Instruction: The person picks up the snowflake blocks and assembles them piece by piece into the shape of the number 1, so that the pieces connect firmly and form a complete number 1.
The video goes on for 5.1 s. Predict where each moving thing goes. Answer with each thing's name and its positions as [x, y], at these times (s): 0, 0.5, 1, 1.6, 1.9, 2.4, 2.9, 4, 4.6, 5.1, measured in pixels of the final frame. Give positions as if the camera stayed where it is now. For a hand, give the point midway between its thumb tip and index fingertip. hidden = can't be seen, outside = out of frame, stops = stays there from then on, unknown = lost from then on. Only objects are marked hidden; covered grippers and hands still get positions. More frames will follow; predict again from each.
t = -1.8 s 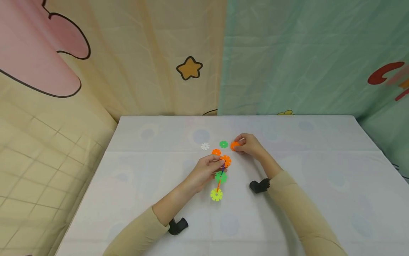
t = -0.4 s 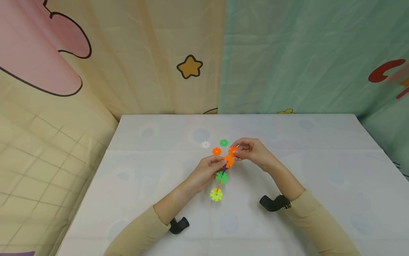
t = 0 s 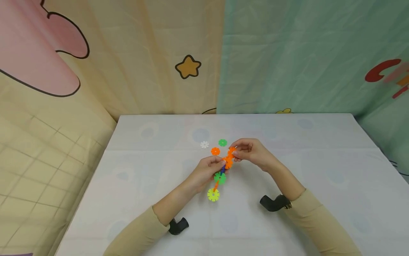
multicolored chain of snowflake blocks: [220, 178] [221, 182] [218, 182] [217, 181] [219, 179] [222, 181] [225, 184] [221, 189] stops
orange snowflake block: [232, 152] [230, 156] [226, 155] [225, 155] [228, 155] [231, 156] [232, 160] [228, 161] [225, 161] [225, 160]
right hand: [231, 152] [228, 156] [224, 154] [223, 154] [227, 154] [230, 156] [230, 157] [232, 150] [230, 143] [224, 140]

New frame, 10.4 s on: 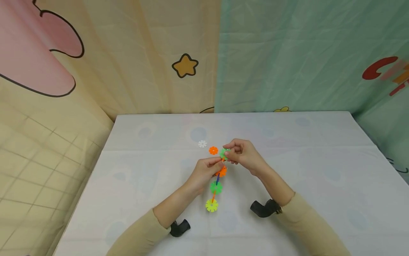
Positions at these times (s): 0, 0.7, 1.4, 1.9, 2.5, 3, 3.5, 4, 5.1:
multicolored chain of snowflake blocks: [216, 188] [218, 186] [216, 188] [215, 188] [212, 186] stops
orange snowflake block: [223, 162] [224, 161] [221, 162] [220, 161] [214, 160] [211, 159] [211, 159] [210, 159] [213, 161]
green snowflake block: [224, 154] [224, 153] [224, 155] [221, 154] [215, 152] [212, 151] [212, 151] [212, 151] [215, 154]
left hand: [224, 162] [224, 160] [221, 155] [218, 156] [213, 154] stops
right hand: [223, 152] [225, 150] [224, 152] [221, 152] [223, 147] [219, 145] [214, 148] [213, 151] [219, 145]

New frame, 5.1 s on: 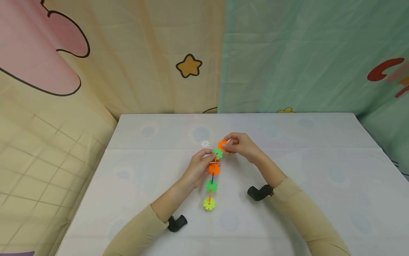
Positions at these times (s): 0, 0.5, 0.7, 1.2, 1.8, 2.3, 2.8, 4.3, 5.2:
multicolored chain of snowflake blocks: [212, 186] [212, 189] [212, 189] [213, 192] [215, 196] [213, 194] [214, 191] [211, 186] [205, 185]
orange snowflake block: [216, 161] [217, 164] [217, 164] [218, 167] [220, 169] [221, 169] [221, 167] [209, 159] [207, 159]
green snowflake block: [218, 154] [220, 157] [220, 156] [221, 159] [223, 162] [224, 161] [225, 159] [210, 151] [208, 151]
orange snowflake block: [222, 145] [224, 149] [224, 149] [223, 150] [223, 153] [223, 153] [225, 150] [208, 141] [207, 141]
left hand: [215, 154] [217, 156] [217, 157] [219, 161] [220, 162] [222, 161] [223, 156] [208, 142] [207, 145]
right hand: [222, 145] [224, 148] [224, 147] [222, 149] [221, 151] [222, 151] [224, 149] [210, 142] [208, 143]

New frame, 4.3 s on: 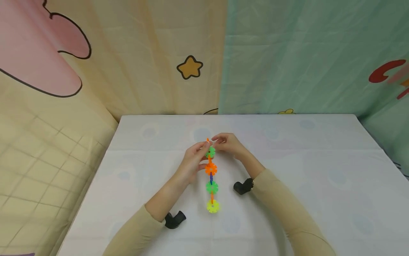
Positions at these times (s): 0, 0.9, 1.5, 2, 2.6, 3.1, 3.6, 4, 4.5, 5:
multicolored chain of snowflake blocks: [212, 188] [206, 187] [208, 192] [210, 194] [208, 196] [208, 202] [211, 199] [215, 196] [218, 192] [220, 186]
orange snowflake block: [210, 161] [208, 161] [212, 166] [214, 169] [214, 170] [217, 176] [218, 173] [221, 169] [222, 165] [221, 160]
green snowflake block: [211, 152] [209, 152] [214, 158] [218, 161] [218, 162] [221, 168] [222, 165] [224, 161] [225, 157] [223, 152]
orange snowflake block: [209, 142] [208, 143] [214, 148] [217, 151] [219, 152] [223, 158] [222, 154] [224, 151] [225, 147] [222, 142]
white snowflake block: hidden hidden [216, 139] [219, 141] [218, 144] [222, 150] [222, 147] [224, 144] [225, 140] [223, 134]
left hand: [209, 143] [208, 146] [213, 151] [217, 153] [219, 154] [223, 160] [223, 157] [225, 153] [225, 148] [222, 141]
right hand: [211, 144] [208, 144] [217, 137] [219, 138] [219, 142] [222, 148] [223, 146] [225, 143] [226, 138] [228, 136]

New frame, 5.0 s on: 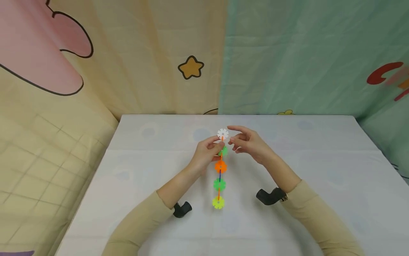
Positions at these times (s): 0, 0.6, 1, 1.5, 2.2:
multicolored chain of snowflake blocks: [220, 185] [223, 179] [225, 178] [229, 174] [225, 161]
orange snowflake block: [221, 159] [221, 154] [222, 154] [226, 152] [224, 141]
green snowflake block: [223, 151] [220, 146] [222, 146] [226, 144] [224, 134]
orange snowflake block: [222, 141] [218, 137] [220, 138] [225, 137] [223, 128]
white snowflake block: [223, 134] [217, 130] [219, 131] [223, 129] [223, 123]
left hand: [223, 140] [218, 136] [218, 134] [221, 135] [219, 127]
right hand: [228, 135] [225, 165] [225, 166] [229, 162] [225, 150]

